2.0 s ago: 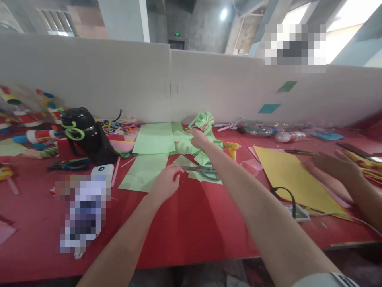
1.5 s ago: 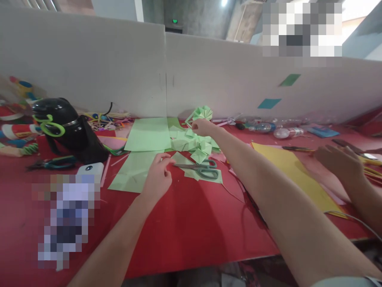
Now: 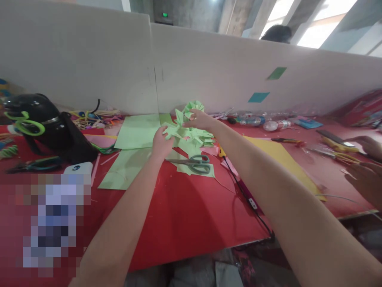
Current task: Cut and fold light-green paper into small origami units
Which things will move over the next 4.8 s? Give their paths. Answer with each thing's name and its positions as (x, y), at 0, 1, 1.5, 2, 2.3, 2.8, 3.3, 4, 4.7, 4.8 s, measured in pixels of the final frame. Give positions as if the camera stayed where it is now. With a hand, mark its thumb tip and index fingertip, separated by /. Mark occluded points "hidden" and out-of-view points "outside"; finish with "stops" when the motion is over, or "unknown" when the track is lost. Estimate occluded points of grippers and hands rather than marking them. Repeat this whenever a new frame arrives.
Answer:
light-green paper sheet: (122, 169) (122, 169) (122, 169) (122, 169) (122, 169) (122, 169) (122, 169) (151, 170) (167, 178) (168, 179)
left hand: (173, 138)/(168, 127) (156, 130)/(153, 122) (148, 130)/(146, 123) (146, 128)/(143, 121) (144, 128)/(142, 122) (146, 128)/(143, 123) (133, 118)/(129, 113) (139, 144)/(140, 143) (163, 162)/(155, 156) (162, 162)/(155, 155)
right hand: (183, 126)/(188, 111) (197, 130)/(195, 128) (210, 145)/(205, 137) (204, 127)/(205, 126) (193, 117)/(199, 117) (193, 112)/(194, 113) (185, 117)/(185, 121) (164, 167)/(163, 168) (183, 154)/(185, 152) (183, 156)/(186, 152)

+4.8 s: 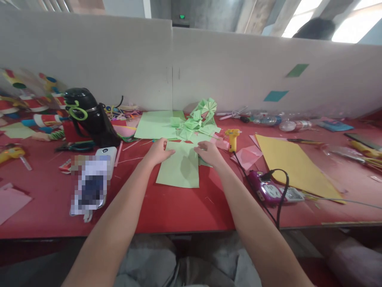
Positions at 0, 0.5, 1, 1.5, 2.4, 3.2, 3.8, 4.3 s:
light-green paper sheet: (180, 165) (179, 163) (181, 157) (173, 158) (185, 146) (182, 153) stops
left hand: (175, 152)/(169, 145) (176, 150)/(169, 138) (171, 132)/(171, 135) (166, 141)/(161, 136) (181, 139)/(175, 134) (180, 140)/(174, 135) (169, 131)/(165, 130) (167, 131)/(160, 129)
right hand: (194, 148)/(197, 145) (191, 148)/(194, 139) (194, 143)/(186, 138) (175, 183)/(166, 152) (189, 141)/(190, 141) (189, 141)/(190, 142) (188, 144)/(189, 141) (190, 142)/(191, 137)

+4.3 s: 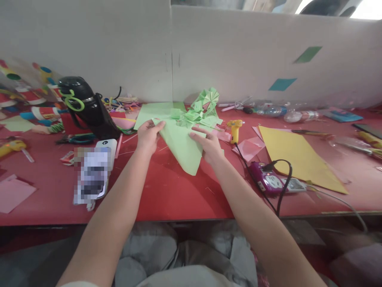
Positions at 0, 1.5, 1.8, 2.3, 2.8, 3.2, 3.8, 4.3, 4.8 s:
left hand: (167, 122)/(160, 120) (160, 118)/(155, 118) (160, 118)/(155, 118) (160, 118)/(155, 118) (153, 116)/(153, 115) (179, 129)/(173, 127) (166, 121)/(162, 123) (158, 116)/(154, 119) (158, 112)/(163, 119)

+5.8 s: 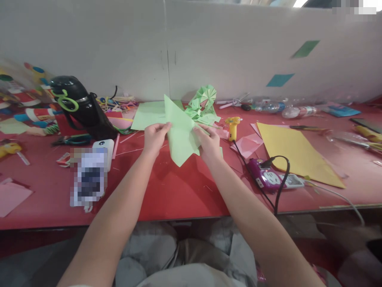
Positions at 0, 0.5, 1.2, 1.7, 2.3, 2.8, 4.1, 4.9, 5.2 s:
light-green paper sheet: (181, 133) (178, 159) (181, 163) (173, 160) (172, 161) (185, 139) (186, 136) (175, 155) (169, 158)
left hand: (171, 123)/(170, 128) (183, 140)/(179, 143) (186, 144)/(183, 147) (177, 144)/(174, 147) (179, 138)/(179, 142) (161, 133)/(162, 135) (160, 131)/(161, 132) (166, 141)/(164, 140) (170, 137)/(171, 142)
right hand: (194, 128)/(197, 126) (186, 132)/(187, 133) (185, 135)/(189, 139) (204, 120)/(203, 128) (186, 131)/(195, 143) (211, 118)/(214, 133) (212, 116)/(213, 130) (198, 137)/(199, 135) (194, 142)/(194, 139)

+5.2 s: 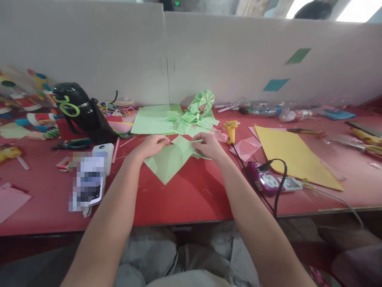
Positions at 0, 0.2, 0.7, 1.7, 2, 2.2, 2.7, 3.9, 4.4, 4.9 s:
light-green paper sheet: (169, 161) (170, 164) (173, 166) (164, 163) (172, 158) (177, 150) (176, 118) (181, 134) stops
left hand: (170, 140)/(170, 145) (176, 144)/(174, 150) (178, 148)/(181, 153) (179, 140)/(178, 143) (169, 144)/(168, 145) (163, 142)/(162, 144) (163, 119)/(169, 126) (166, 126)/(163, 131) (172, 131)/(164, 123) (171, 131)/(163, 123)
right hand: (193, 145)/(193, 143) (192, 148)/(192, 146) (187, 154)/(189, 158) (184, 141)/(189, 148) (191, 136)/(198, 145) (199, 131)/(203, 141) (187, 139)/(182, 139) (192, 133)/(197, 139) (191, 134)/(194, 143) (190, 134)/(195, 145)

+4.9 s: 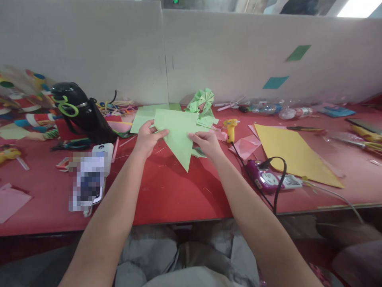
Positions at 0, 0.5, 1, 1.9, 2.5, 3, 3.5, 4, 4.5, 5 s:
light-green paper sheet: (178, 133) (177, 132) (176, 132) (175, 130) (175, 130) (177, 126) (184, 121) (190, 116) (199, 112) (187, 123)
left hand: (170, 130)/(162, 122) (163, 124)/(160, 126) (153, 117)/(154, 122) (158, 122)/(157, 125) (168, 126)/(162, 132) (171, 127)/(164, 131) (180, 132)/(174, 138) (186, 134)/(185, 140) (190, 139)/(185, 144) (178, 130)/(175, 131)
right hand: (189, 133)/(194, 144) (188, 133)/(193, 144) (187, 133)/(193, 145) (186, 133)/(191, 145) (187, 133)/(192, 144) (189, 130)/(194, 143) (194, 127)/(199, 141) (199, 124)/(201, 138) (205, 122)/(205, 132) (195, 128)/(201, 141)

